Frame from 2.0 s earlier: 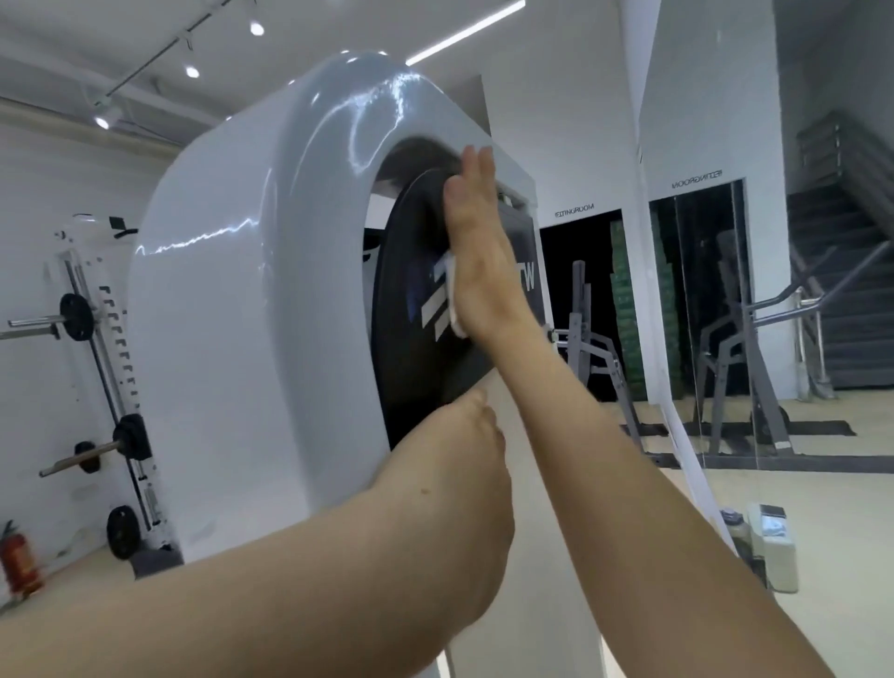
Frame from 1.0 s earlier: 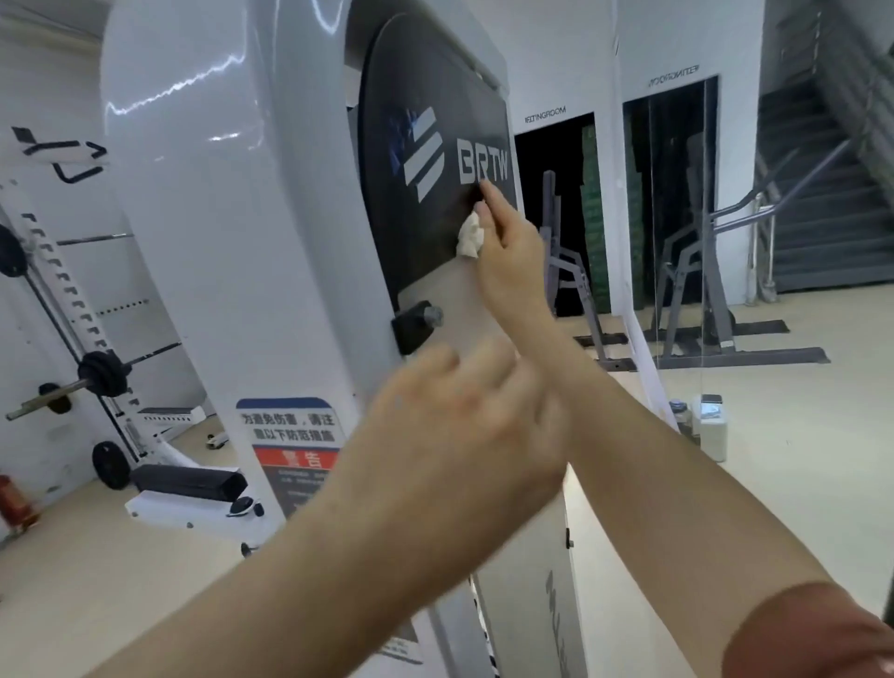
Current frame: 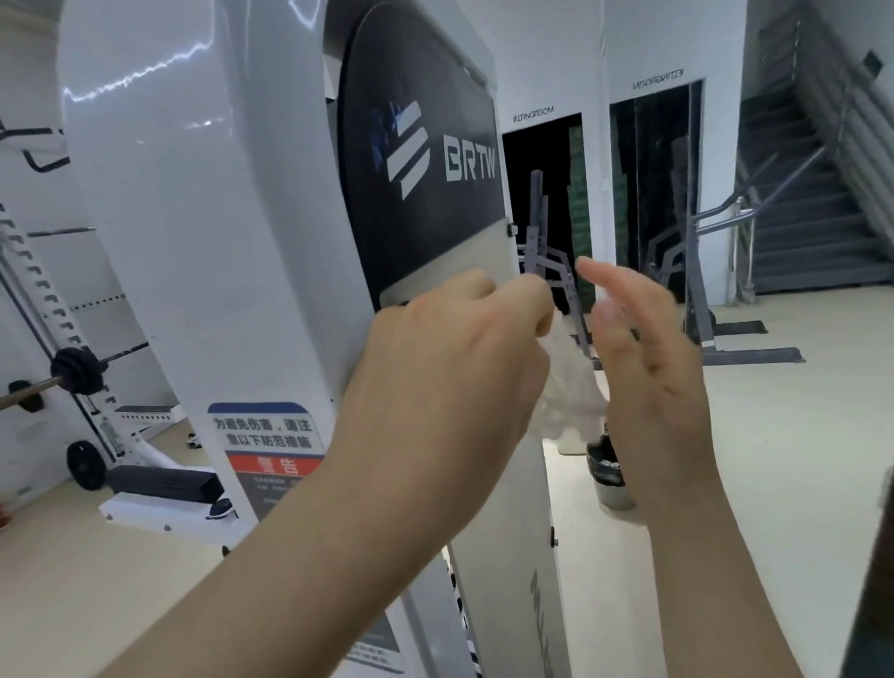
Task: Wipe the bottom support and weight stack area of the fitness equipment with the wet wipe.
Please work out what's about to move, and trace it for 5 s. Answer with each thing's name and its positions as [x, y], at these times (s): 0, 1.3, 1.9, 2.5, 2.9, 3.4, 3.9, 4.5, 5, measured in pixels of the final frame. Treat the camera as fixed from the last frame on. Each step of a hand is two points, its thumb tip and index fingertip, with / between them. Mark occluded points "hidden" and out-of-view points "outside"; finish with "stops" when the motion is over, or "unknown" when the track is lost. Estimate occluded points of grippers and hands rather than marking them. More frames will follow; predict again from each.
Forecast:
white wet wipe: [566, 389] [418, 125] [471, 278] [440, 382] [237, 347] [215, 355] [207, 340] [407, 509] [518, 623]
left hand: [504, 330]/[522, 338] [364, 390]/[219, 293] [371, 383]/[224, 279] [375, 413]/[253, 320] [322, 541]/[306, 445] [338, 572]/[366, 551] [257, 500]/[297, 490] [356, 509]/[357, 506] [449, 605]/[412, 639]
right hand: [590, 303]/[566, 273] [408, 128]/[434, 85] [486, 306]/[473, 265] [427, 432]/[448, 368] [270, 355]/[256, 321] [254, 362]/[226, 331] [238, 348]/[223, 295] [397, 500]/[400, 428] [568, 525]/[557, 429]

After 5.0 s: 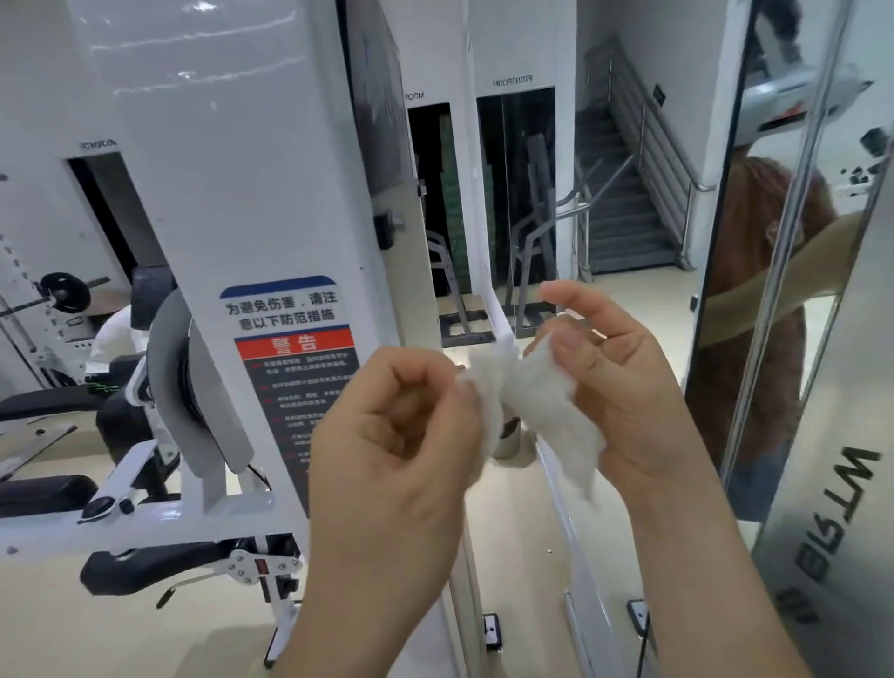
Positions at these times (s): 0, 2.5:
white wet wipe: [531, 398] [421, 598]
left hand: [498, 376]/[476, 403] [412, 543]/[309, 491]
right hand: [552, 339]/[530, 292] [440, 529]/[450, 474]

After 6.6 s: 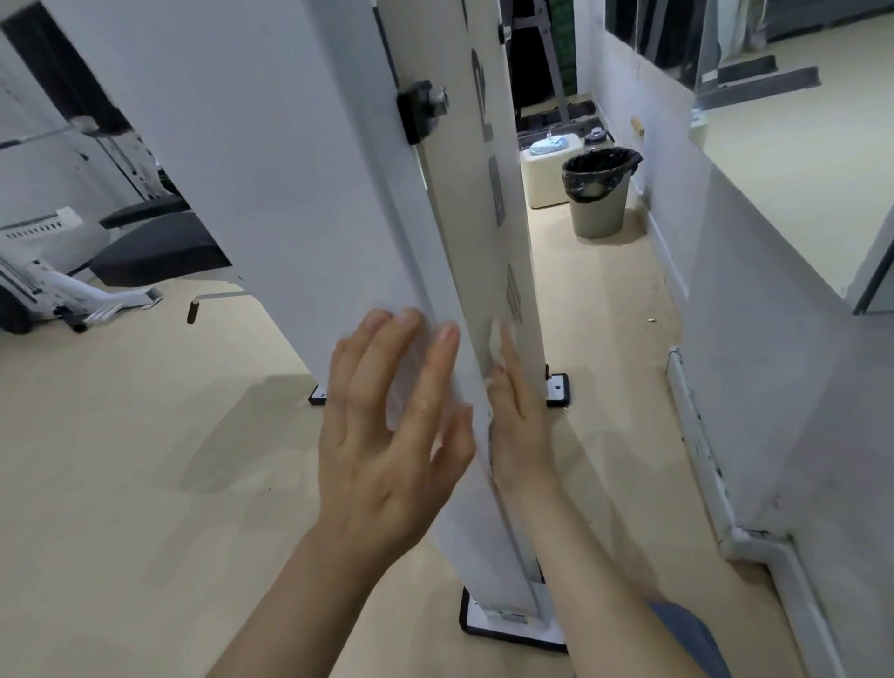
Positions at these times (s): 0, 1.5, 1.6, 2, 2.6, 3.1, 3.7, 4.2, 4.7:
white wet wipe: [496, 343] [542, 518] [541, 524] [537, 546] [530, 585] [520, 581] [554, 615] [559, 644] [477, 562]
right hand: [493, 360]/[494, 318] [540, 515]/[535, 504] unknown

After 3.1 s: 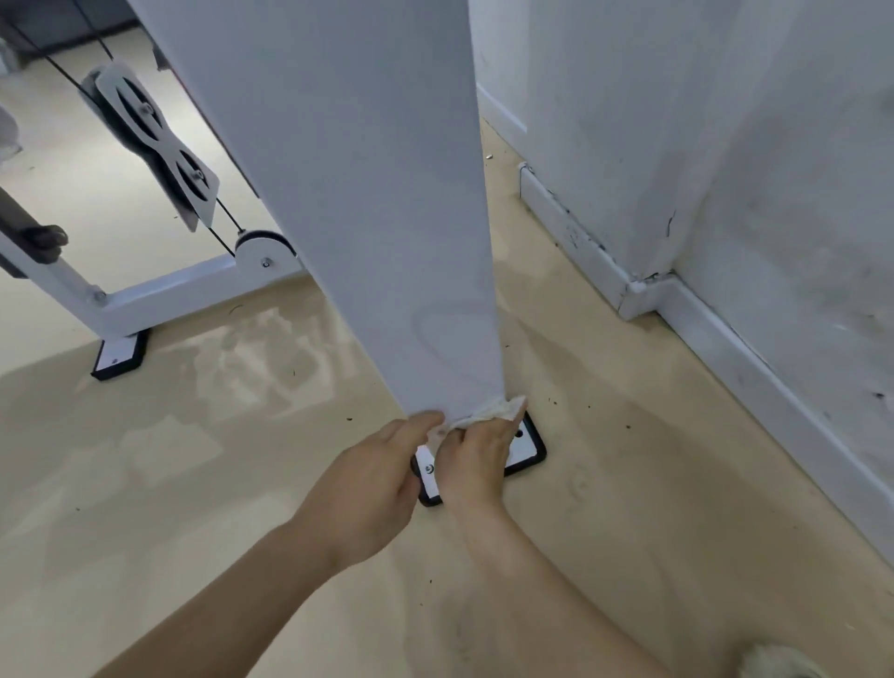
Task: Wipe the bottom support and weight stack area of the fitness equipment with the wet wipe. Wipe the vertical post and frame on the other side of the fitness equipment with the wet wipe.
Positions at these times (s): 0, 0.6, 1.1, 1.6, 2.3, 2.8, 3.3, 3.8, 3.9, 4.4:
white wet wipe: [482, 415] [518, 442] [531, 467] [418, 442] outside hidden hidden hidden hidden hidden
left hand: [397, 466]/[443, 412] [435, 531]/[465, 502] [436, 558]/[457, 546] [401, 575]/[421, 555] outside unknown
right hand: [464, 428]/[514, 398] [524, 452]/[513, 439] [486, 529]/[498, 478] [417, 485]/[410, 448] outside/[4, 650] unknown

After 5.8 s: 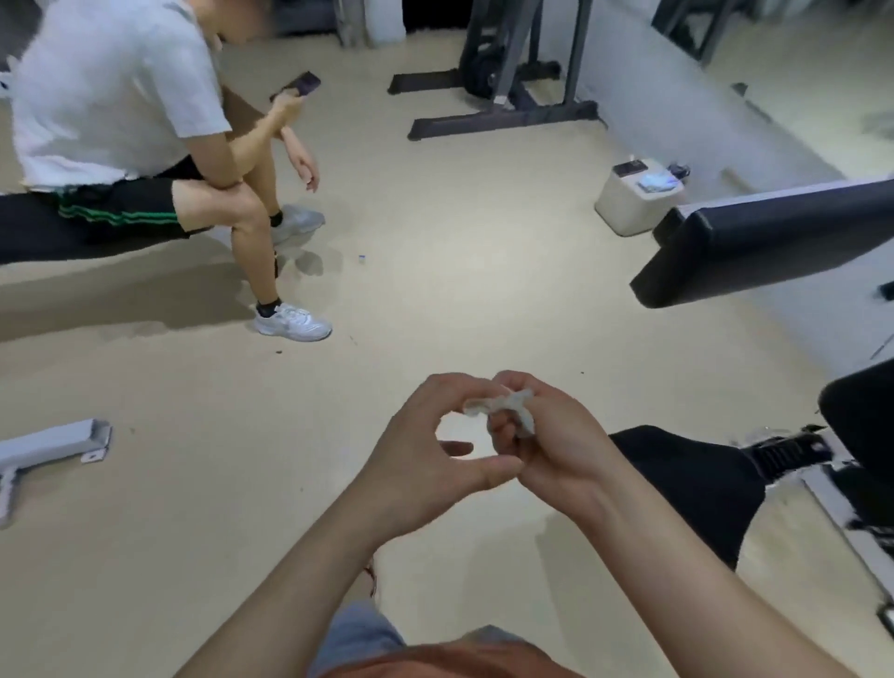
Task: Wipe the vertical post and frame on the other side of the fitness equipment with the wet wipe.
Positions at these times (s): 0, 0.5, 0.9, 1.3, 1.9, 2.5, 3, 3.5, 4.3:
white wet wipe: [506, 408] [497, 189] [588, 107] [691, 58] [856, 47] outside outside outside outside
left hand: [518, 467]/[511, 411] [490, 180]/[490, 205] [587, 88]/[595, 106] [713, 30]/[708, 51] [873, 6]/[859, 13] outside outside outside outside
right hand: [489, 421]/[495, 398] [498, 177]/[489, 195] [590, 112]/[588, 119] [710, 49]/[707, 54] [877, 74]/[888, 71] outside outside outside outside

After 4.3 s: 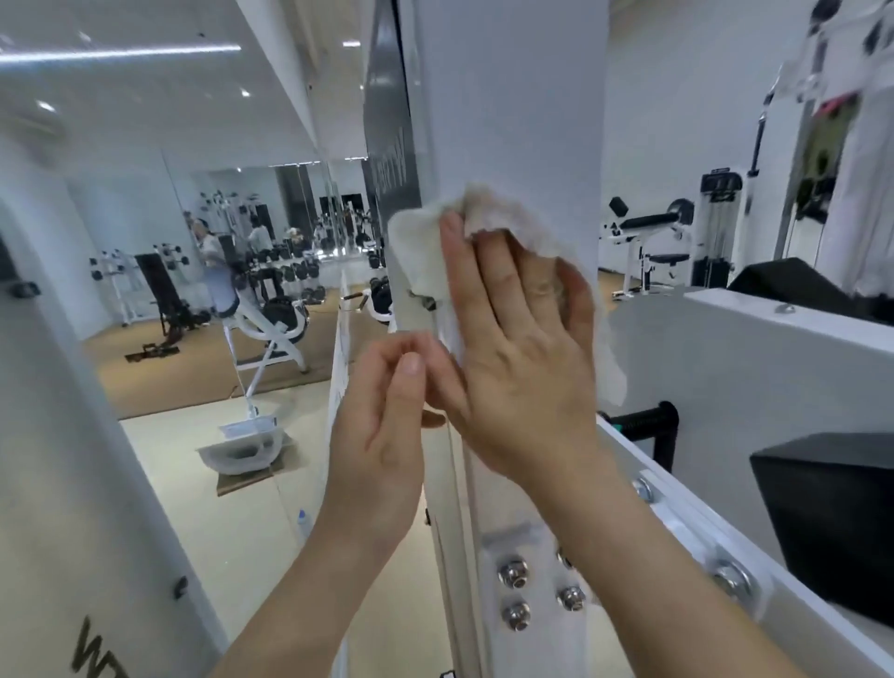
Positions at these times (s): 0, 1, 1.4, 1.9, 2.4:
white wet wipe: [482, 252] outside [404, 12] outside outside
left hand: [417, 366]/[441, 360] [417, 73]/[411, 31] outside outside outside
right hand: [428, 326]/[473, 222] [494, 65]/outside [451, 28]/[404, 6] outside outside

